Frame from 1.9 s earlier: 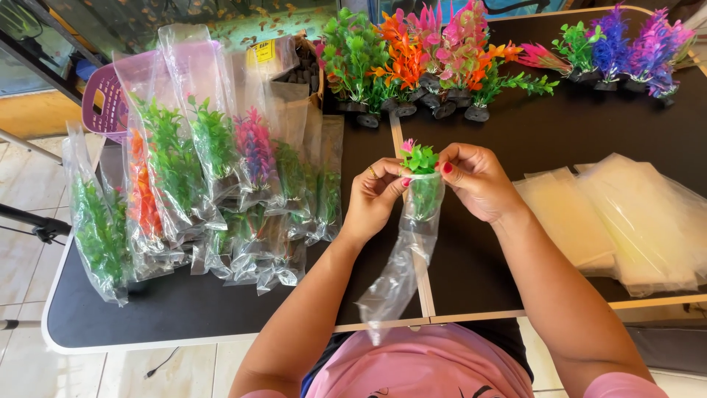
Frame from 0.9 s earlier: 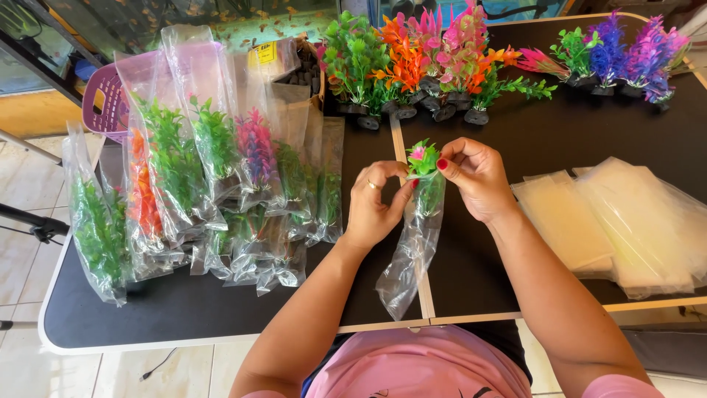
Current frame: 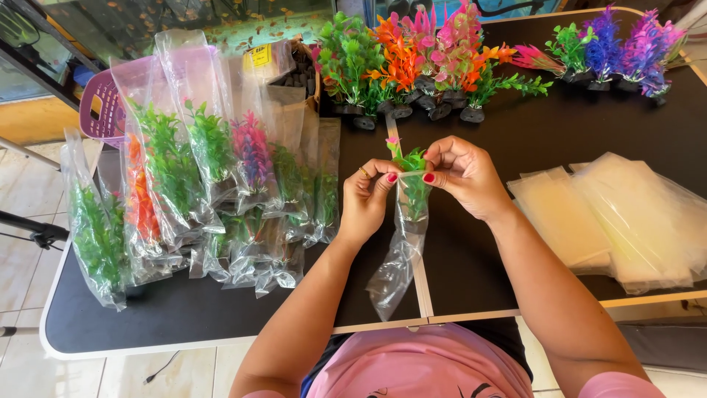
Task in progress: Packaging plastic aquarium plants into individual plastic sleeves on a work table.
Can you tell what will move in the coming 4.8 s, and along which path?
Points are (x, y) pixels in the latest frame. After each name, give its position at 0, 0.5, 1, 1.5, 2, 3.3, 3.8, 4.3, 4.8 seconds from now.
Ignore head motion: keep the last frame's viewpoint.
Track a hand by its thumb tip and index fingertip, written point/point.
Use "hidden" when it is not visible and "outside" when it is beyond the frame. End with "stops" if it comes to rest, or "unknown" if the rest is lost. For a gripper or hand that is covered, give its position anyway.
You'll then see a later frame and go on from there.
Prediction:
small green plastic plant with pink flower: (413, 182) (419, 184) (415, 194) (422, 194) (431, 206) (413, 248) (431, 170) (440, 174) (441, 192)
clear plastic sleeve: (403, 245) (420, 246) (405, 252) (428, 245) (447, 270) (409, 259) (428, 168) (449, 161) (455, 167)
left hand: (395, 170)/(402, 174) (407, 181)/(408, 179) (402, 173)/(403, 174) (406, 179)/(405, 177) (409, 187)/(406, 185) (407, 189)/(402, 190) (379, 156)/(384, 148) (389, 166)/(394, 154) (435, 219)/(434, 200)
right hand: (422, 176)/(425, 154) (423, 169)/(418, 158) (425, 169)/(421, 168) (429, 164)/(427, 160) (429, 166)/(427, 165) (422, 192)/(429, 202) (442, 141)/(449, 135) (447, 89)/(457, 92) (462, 107)/(474, 101)

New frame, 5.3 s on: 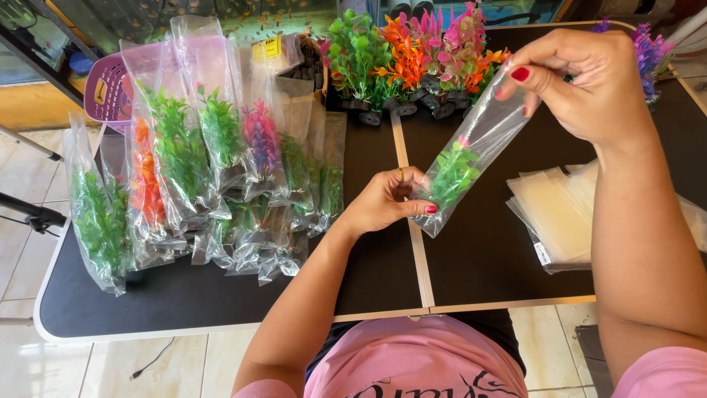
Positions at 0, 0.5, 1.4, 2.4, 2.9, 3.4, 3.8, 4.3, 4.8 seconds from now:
small green plastic plant with pink flower: (451, 178) (445, 175) (444, 182) (428, 195) (428, 183) (432, 174) (437, 183) (434, 179) (423, 169)
clear plastic sleeve: (468, 150) (465, 150) (465, 162) (451, 175) (453, 166) (456, 151) (456, 166) (456, 164) (452, 149)
left hand: (432, 209)/(430, 191) (423, 206)/(420, 192) (420, 208)/(419, 203) (414, 215)/(406, 209) (408, 204)/(407, 197) (416, 201)/(410, 191) (416, 208)/(411, 198) (409, 200)/(408, 189) (401, 192)/(397, 182)
right hand: (510, 71)/(509, 72) (525, 54)/(524, 65) (529, 75)/(526, 82) (502, 105)/(507, 105) (558, 93)/(558, 91) (460, 125)/(449, 117) (513, 103)/(501, 101) (519, 104)/(516, 115) (555, 95)/(546, 100)

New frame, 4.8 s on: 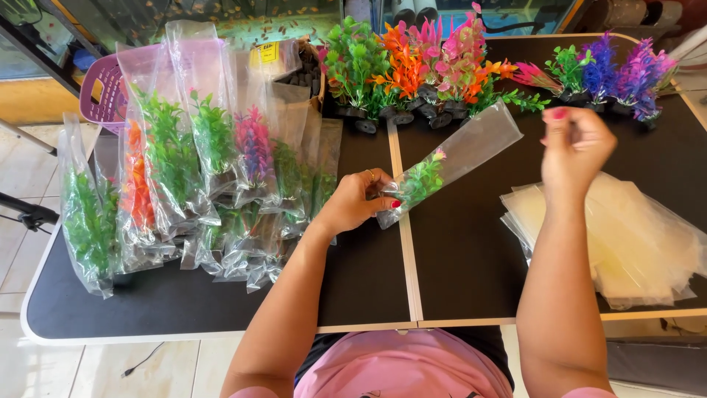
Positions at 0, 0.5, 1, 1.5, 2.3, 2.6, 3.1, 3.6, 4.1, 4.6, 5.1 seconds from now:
small green plastic plant with pink flower: (420, 181) (426, 187) (429, 187) (419, 183) (434, 190) (437, 193) (426, 184) (323, 162) (322, 168) (321, 173) (314, 188)
clear plastic sleeve: (450, 161) (455, 169) (462, 170) (447, 164) (458, 172) (464, 176) (457, 155) (321, 133) (316, 141) (313, 155) (312, 169)
left hand: (397, 204)/(393, 193) (403, 208)/(397, 191) (400, 205)/(398, 194) (397, 205)/(393, 194) (407, 213)/(406, 204) (410, 216)/(407, 209) (402, 209)/(399, 199) (329, 192)/(310, 197) (327, 200)/(334, 168) (360, 204)/(329, 161) (424, 220)/(420, 188)
right hand: (556, 111)/(547, 115) (504, 123)/(513, 130) (531, 116)/(546, 111) (572, 106)/(576, 109) (522, 112)/(516, 125) (536, 113)/(531, 126) (600, 113)/(584, 120) (532, 116)/(526, 122) (497, 121)/(492, 126) (445, 158)/(442, 154) (460, 160)/(458, 157)

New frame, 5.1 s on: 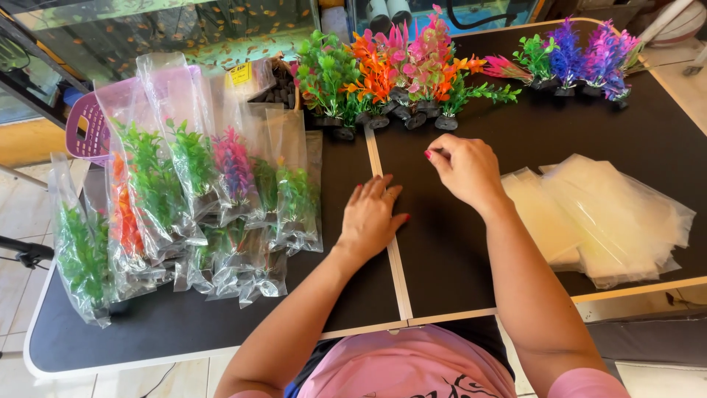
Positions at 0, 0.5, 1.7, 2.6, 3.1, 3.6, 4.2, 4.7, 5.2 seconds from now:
clear plastic sleeve: hidden hidden (539, 226) (436, 190) (413, 169) (403, 151) (417, 231) (406, 213) (404, 221)
left hand: (406, 218)/(399, 187) (405, 219)/(400, 196) (402, 221)/(397, 196) (398, 201)/(418, 198) (399, 200)/(396, 204) (330, 160)/(332, 163) (373, 181)/(375, 183) (393, 195)/(390, 197) (399, 202)/(399, 200)
right hand: (433, 156)/(431, 153) (531, 155)/(531, 149) (584, 232)/(569, 233) (449, 167)/(453, 164) (418, 150)/(419, 149) (448, 139)/(455, 141) (384, 219)/(385, 222) (394, 183)/(399, 187) (400, 170)/(406, 180)

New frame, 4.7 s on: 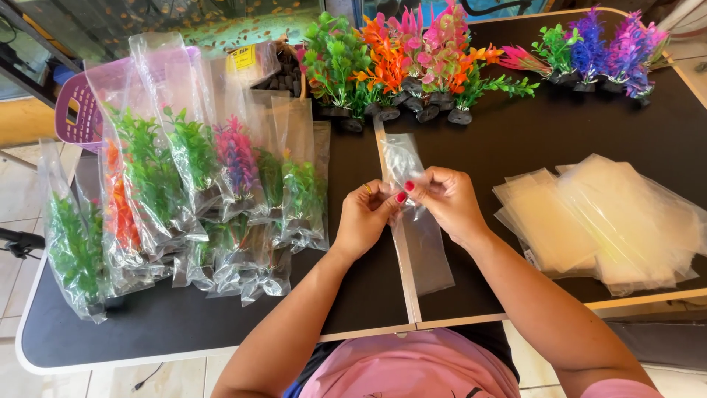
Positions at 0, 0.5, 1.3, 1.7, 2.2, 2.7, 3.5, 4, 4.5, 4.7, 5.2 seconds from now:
clear plastic sleeve: (416, 216) (415, 224) (409, 195) (403, 180) (430, 154) (422, 157) (421, 194) (394, 221) (397, 232) (401, 233) (402, 237)
left hand: (404, 197)/(400, 198) (410, 203)/(410, 201) (408, 196)/(392, 184) (398, 190)/(390, 208) (410, 204)/(404, 205) (414, 206)/(406, 201) (413, 198)/(404, 182) (414, 206)/(395, 201) (404, 191)/(392, 197) (405, 189)/(397, 198) (412, 196)/(408, 198)
right hand: (406, 184)/(410, 188) (413, 170)/(419, 182) (406, 183)/(410, 183) (409, 177)/(399, 179) (411, 181)/(419, 164) (417, 169)/(414, 164) (411, 179)/(416, 178) (407, 181)/(411, 185) (414, 172)/(410, 179) (407, 177)/(413, 183) (407, 178)/(413, 182)

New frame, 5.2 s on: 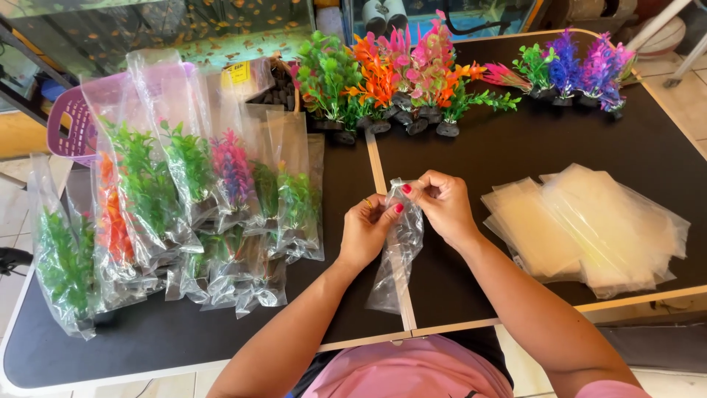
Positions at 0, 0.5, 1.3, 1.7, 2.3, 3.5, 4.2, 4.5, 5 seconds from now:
clear plastic sleeve: (398, 245) (387, 232) (388, 241) (386, 241) (384, 239) (385, 248) (386, 258) (378, 262) (377, 266)
blue plastic plant with purple tips: (564, 66) (564, 66) (562, 76) (588, 71) (604, 30) (440, 162) (414, 172) (396, 159) (386, 161)
left hand: (406, 206)/(403, 207) (386, 193)/(384, 201) (388, 200)/(384, 209) (391, 200)/(386, 212) (388, 196)/(385, 210) (399, 203)/(393, 206) (400, 203)/(391, 191) (397, 203)/(388, 198) (396, 200)/(384, 195)
right hand: (401, 188)/(408, 191) (474, 145)/(470, 134) (544, 108)/(603, 94) (578, 97)/(580, 97) (562, 56)/(569, 63) (410, 185)/(420, 173) (402, 194)/(404, 188) (395, 193)/(396, 179) (389, 195)/(391, 159)

